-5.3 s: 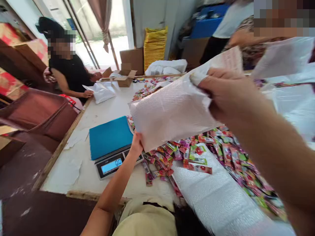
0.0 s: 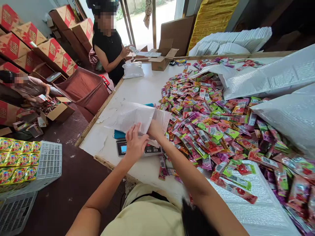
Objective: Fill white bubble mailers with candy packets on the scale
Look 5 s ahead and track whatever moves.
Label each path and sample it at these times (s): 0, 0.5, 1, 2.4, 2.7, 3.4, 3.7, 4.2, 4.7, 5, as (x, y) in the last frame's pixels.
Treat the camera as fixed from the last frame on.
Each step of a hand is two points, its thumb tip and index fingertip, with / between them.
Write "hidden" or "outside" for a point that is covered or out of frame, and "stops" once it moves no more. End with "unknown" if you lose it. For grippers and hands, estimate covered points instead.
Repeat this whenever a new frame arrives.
white bubble mailer: (137, 119) (111, 89) (126, 77) (132, 76) stops
white bubble mailer: (290, 118) (290, 118) (290, 118) (176, 103) (127, 93) (128, 132) (131, 130) (137, 129) (139, 129) (137, 125)
left hand: (149, 139)/(149, 137) (93, 79)/(91, 77) (128, 81)/(123, 83) (132, 118)/(151, 118) (97, 112)/(107, 111) (112, 126)/(106, 120) (147, 140)/(146, 124) (138, 126)/(140, 119) (135, 132)/(136, 123) (136, 122)/(139, 118)

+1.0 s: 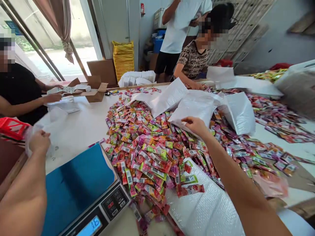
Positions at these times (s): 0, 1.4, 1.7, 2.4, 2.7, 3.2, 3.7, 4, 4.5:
white bubble mailer: (50, 125) (58, 123) stops
white bubble mailer: (194, 110) (127, 148) (42, 167) (63, 227) (67, 221) (81, 208) (85, 210) (79, 204) (82, 218)
left hand: (55, 129)/(46, 134) (61, 208)/(99, 179) outside/(1, 214) outside (104, 214)/(93, 192) (81, 206)/(82, 192) (79, 223)/(74, 207) (76, 201)/(81, 188) outside/(49, 224)

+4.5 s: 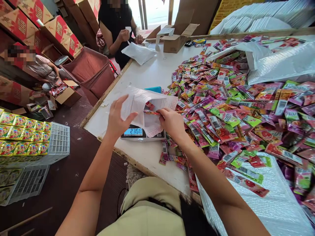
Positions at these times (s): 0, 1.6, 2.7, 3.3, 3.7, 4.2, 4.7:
left hand: (138, 113)/(129, 96) (116, 132)/(113, 127) (112, 137)/(110, 133) (112, 140)/(111, 137) (115, 137)/(115, 134) (115, 140)/(116, 138) (126, 141)/(128, 143)
right hand: (161, 114)/(156, 111) (254, 100)/(247, 93) (235, 119)/(235, 108) (182, 122)/(179, 118) (198, 143)/(198, 129) (201, 143)/(201, 133) (163, 126)/(159, 118)

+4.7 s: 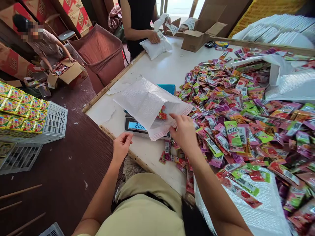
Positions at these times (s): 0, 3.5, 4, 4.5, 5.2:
white bubble mailer: hidden outside (278, 94) (159, 88) (165, 91)
left hand: (132, 135)/(133, 136) (175, 75)/(168, 74) (197, 103)/(214, 111) (140, 74)/(138, 81) (124, 84)/(116, 74)
right hand: (173, 125)/(169, 116) outside (276, 125)/(276, 113) (170, 111)/(173, 98) (210, 134)/(210, 130)

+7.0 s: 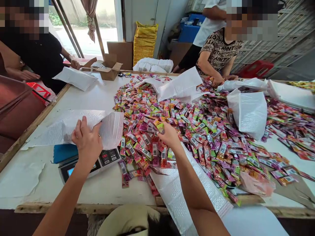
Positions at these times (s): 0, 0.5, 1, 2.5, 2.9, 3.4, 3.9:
white bubble mailer: (81, 129) (84, 131) (84, 127) (85, 136) stops
handful of colorful candy packets: (159, 127) (138, 129) hidden hidden hidden hidden hidden
red candy packet: hidden hidden hidden hidden (138, 142) (143, 135) hidden
left hand: (100, 135)/(103, 125) (99, 136)/(96, 126) (84, 135)/(88, 133) (52, 166)/(51, 162) (51, 168)/(51, 164) (53, 168)/(54, 164) (45, 176)/(47, 173)
right hand: (159, 132)/(158, 126) (132, 134)/(134, 126) unknown

